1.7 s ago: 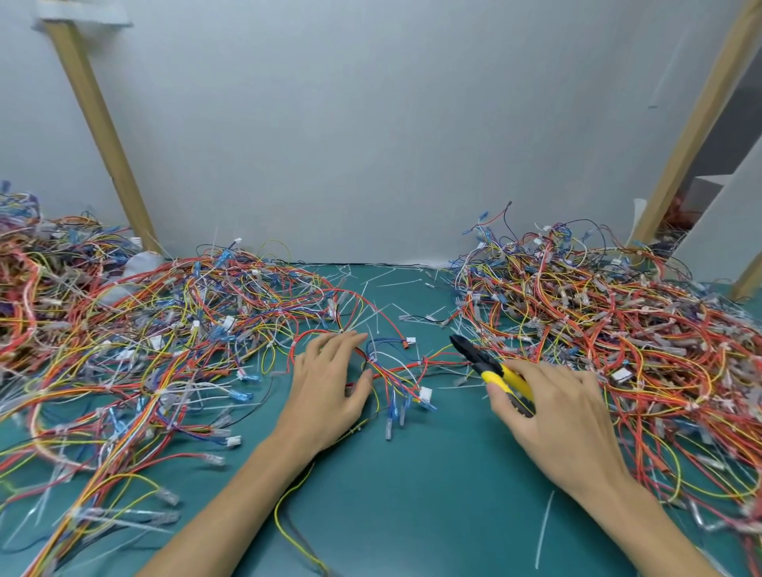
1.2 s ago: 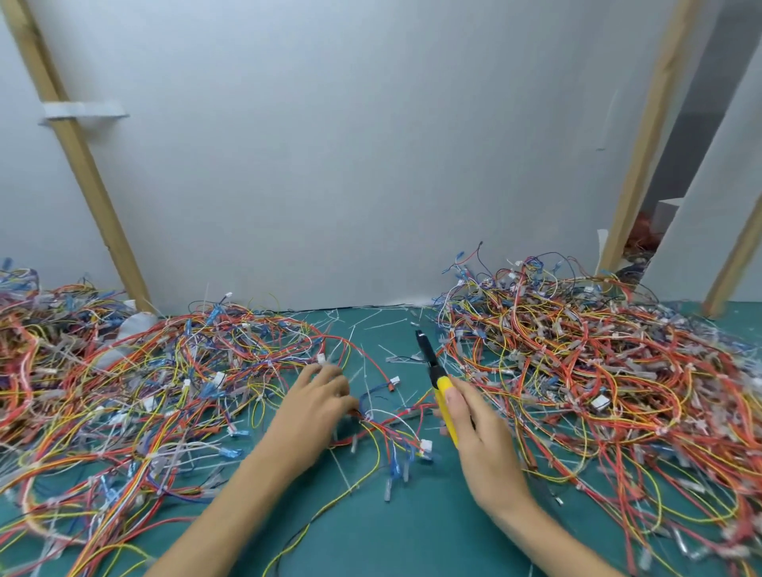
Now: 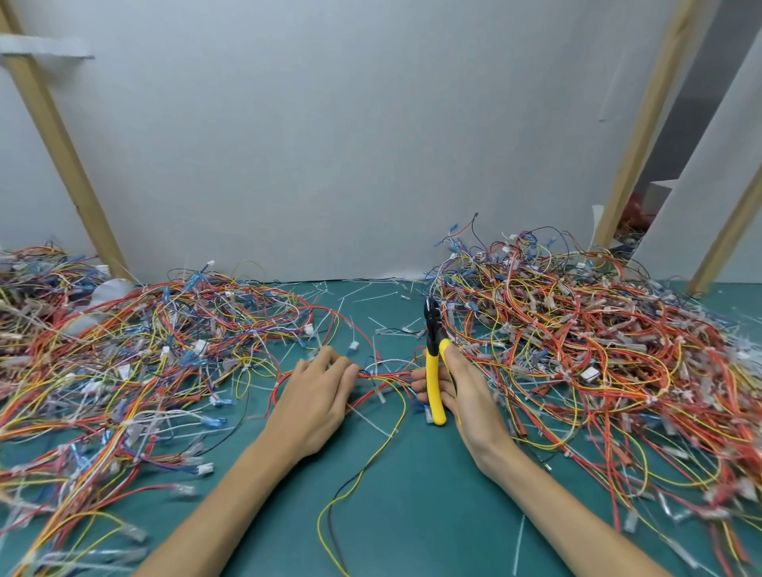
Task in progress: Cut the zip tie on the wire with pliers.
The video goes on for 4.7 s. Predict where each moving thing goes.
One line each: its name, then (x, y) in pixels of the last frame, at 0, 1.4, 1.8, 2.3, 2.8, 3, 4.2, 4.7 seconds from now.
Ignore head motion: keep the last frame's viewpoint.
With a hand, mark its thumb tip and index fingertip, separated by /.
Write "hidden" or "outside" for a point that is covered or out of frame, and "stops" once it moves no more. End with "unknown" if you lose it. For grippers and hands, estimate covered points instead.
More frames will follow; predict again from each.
yellow and black cutting pliers: (437, 355) (437, 354) (436, 354) (451, 336) (425, 377) (418, 381) (420, 385) (421, 388)
left hand: (354, 368)/(355, 382) (381, 386)/(361, 384) (379, 385)/(360, 382) (376, 379)/(362, 381) (369, 377)/(349, 390) (370, 381)/(352, 390) (382, 385)/(369, 380) (377, 383)/(364, 382)
right hand: (445, 348)/(421, 366) (443, 350)/(421, 367) (444, 348)/(421, 366) (444, 347)/(446, 331) (427, 396)/(433, 355) (419, 401)/(426, 361) (419, 404)/(427, 377) (419, 408)/(425, 375)

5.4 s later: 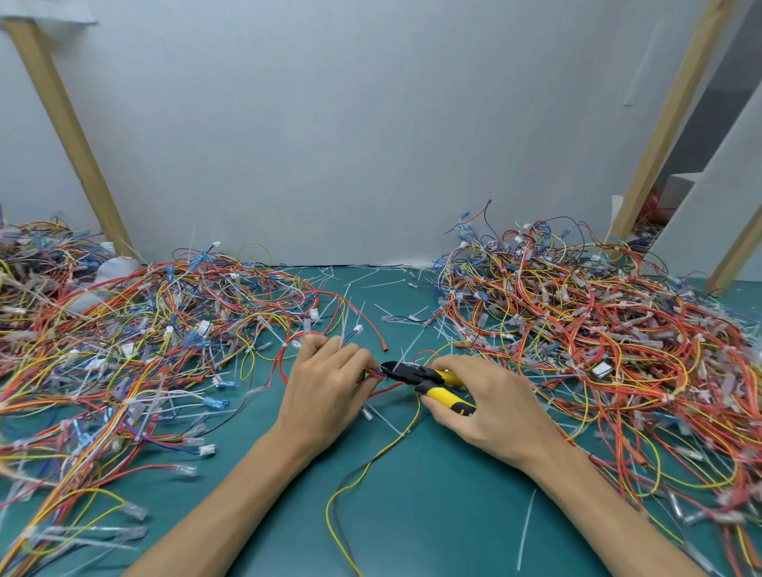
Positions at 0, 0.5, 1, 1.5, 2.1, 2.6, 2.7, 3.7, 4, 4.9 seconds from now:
zip-tied multicolored wire harness: (379, 374) (380, 375) (379, 377) (381, 372) (381, 373) (382, 376) (382, 377) (380, 371) (380, 375) (385, 358)
left hand: (377, 366)/(367, 369) (386, 376)/(372, 377) (385, 377)/(368, 379) (389, 376)/(370, 368) (390, 376)/(368, 374) (391, 368)/(361, 377) (391, 365)/(361, 376) (386, 373)/(358, 381) (387, 375)/(362, 379) (380, 354)/(369, 344)
right hand: (426, 401)/(430, 376) (426, 400)/(428, 367) (428, 401)/(431, 373) (430, 400)/(436, 373) (426, 401)/(434, 374) (426, 406)/(435, 377) (426, 406)/(435, 375) (421, 400)/(449, 389) stops

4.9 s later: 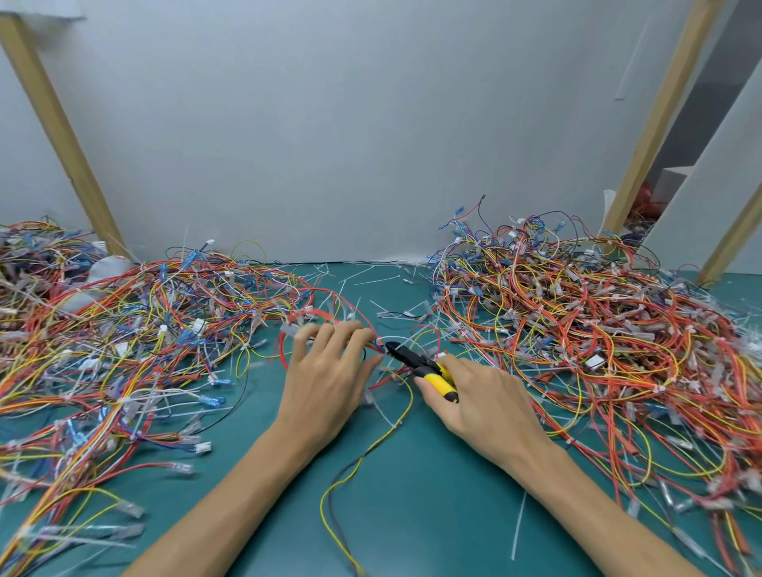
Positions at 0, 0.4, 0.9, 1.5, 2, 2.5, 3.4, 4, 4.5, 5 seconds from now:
yellow and black cutting pliers: (426, 369) (432, 359) (429, 366) (431, 374) (434, 376) (436, 376) (438, 378) (437, 377) (414, 397) (412, 396)
zip-tied multicolored wire harness: (380, 353) (386, 341) (382, 350) (381, 363) (384, 364) (386, 366) (388, 369) (388, 367) (392, 361) (400, 361)
left hand: (375, 349)/(364, 339) (370, 342)/(378, 323) (376, 347)/(361, 348) (376, 352)/(357, 358) (377, 354)/(358, 361) (380, 354)/(361, 362) (383, 357)/(362, 365) (382, 357)/(361, 365) (380, 353)/(373, 353) (374, 350)/(385, 345)
right hand: (415, 382)/(446, 384) (428, 362)/(446, 397) (426, 369)/(445, 403) (432, 395)/(438, 373) (446, 397)/(456, 388) (441, 391)/(448, 378) (440, 394)/(466, 398) (438, 393)/(464, 398) (428, 411)/(424, 389) (425, 415)/(416, 384)

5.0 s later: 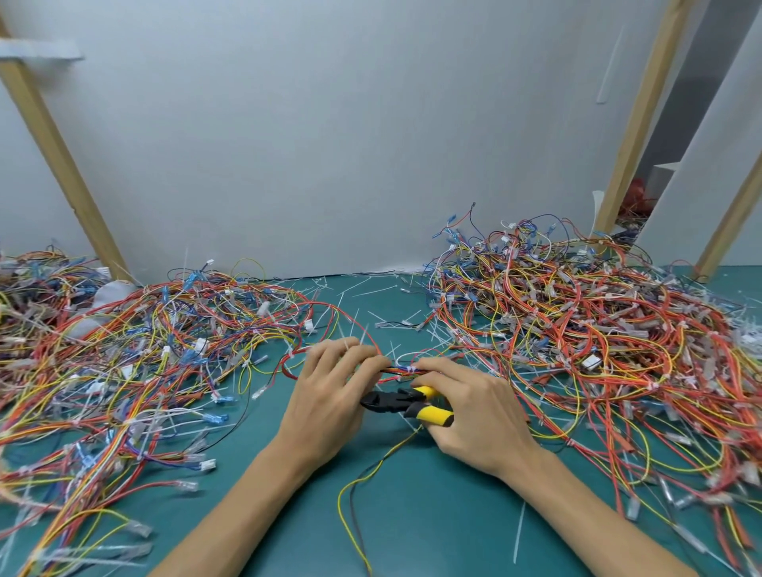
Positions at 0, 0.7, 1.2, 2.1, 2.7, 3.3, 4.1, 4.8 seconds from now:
yellow and black cutting pliers: (410, 404) (440, 370) (452, 361) (464, 363) (468, 363) (455, 369) (441, 362) (439, 364)
zip-tied multicolored wire harness: (396, 370) (384, 357) (405, 364) (422, 381) (419, 383) (358, 372) (363, 369) (368, 367)
left hand: (370, 361)/(381, 355) (353, 361)/(349, 316) (393, 394)/(398, 358) (414, 388)/(418, 403) (441, 416)/(435, 405) (354, 352)/(351, 351) (357, 353)/(372, 372) (373, 362)/(345, 378)
right hand: (423, 422)/(414, 393) (451, 384)/(445, 351) (452, 379)/(455, 343) (444, 366)/(423, 349) (446, 364)/(429, 348) (449, 348)/(423, 377) (418, 389)/(442, 376) (421, 376)/(425, 355)

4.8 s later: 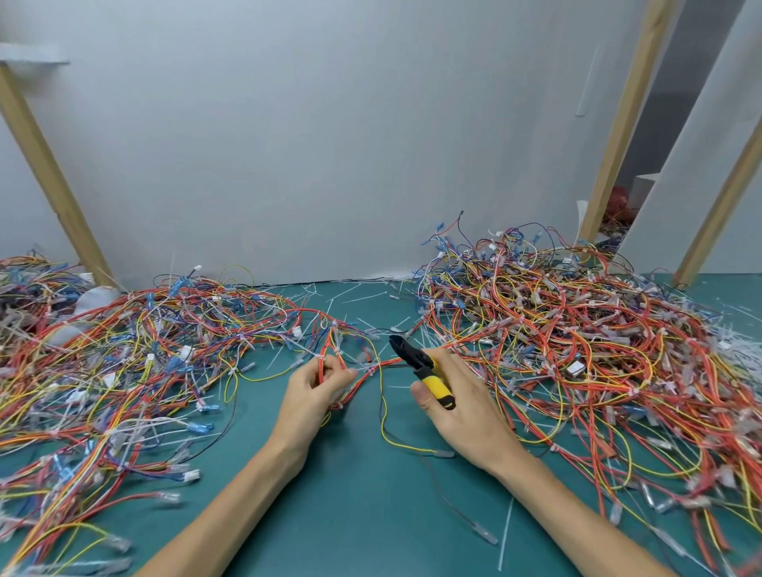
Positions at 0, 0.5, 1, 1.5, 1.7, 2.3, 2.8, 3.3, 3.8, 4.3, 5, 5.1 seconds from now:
yellow and black cutting pliers: (426, 371) (442, 359) (426, 373) (418, 378) (418, 379) (414, 386) (426, 380) (423, 391) (414, 390) stops
zip-tied multicolored wire harness: (355, 375) (358, 370) (353, 372) (360, 374) (361, 375) (370, 385) (375, 366) (377, 374) (374, 382) (368, 389) (372, 396) (370, 400)
left hand: (360, 369)/(332, 386) (355, 371)/(365, 371) (349, 365)/(361, 390) (372, 388)/(377, 404) (374, 384)/(376, 405) (389, 398)/(390, 416) (366, 369)/(362, 377) (374, 378)/(371, 366) (378, 389)/(373, 387) (378, 388)/(378, 392) (362, 378)/(369, 390) (363, 378)/(369, 390)
right hand: (408, 384)/(412, 362) (429, 379)/(441, 387) (431, 400)/(440, 366) (431, 406)/(435, 368) (427, 407)/(433, 369) (426, 409)/(431, 381) (431, 405)/(446, 405) (410, 408)/(431, 423) (422, 416)/(428, 394) (422, 419)/(426, 397) (417, 410)/(439, 414) (417, 411)/(440, 417)

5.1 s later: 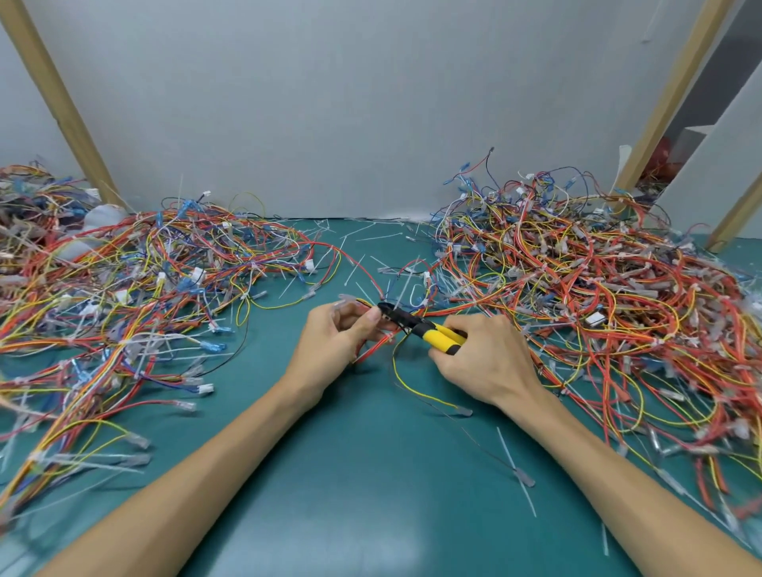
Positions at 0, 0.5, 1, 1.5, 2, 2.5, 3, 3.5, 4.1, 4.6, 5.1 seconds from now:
right hand: (431, 348)/(454, 355) (431, 351)/(446, 346) (431, 349)/(449, 346) (433, 351)/(439, 328) (432, 353)/(453, 351) (431, 356)/(444, 342) (435, 357)/(458, 354) (434, 356)/(455, 353) (430, 355)/(448, 347) (432, 357)/(455, 354) (431, 356)/(450, 349)

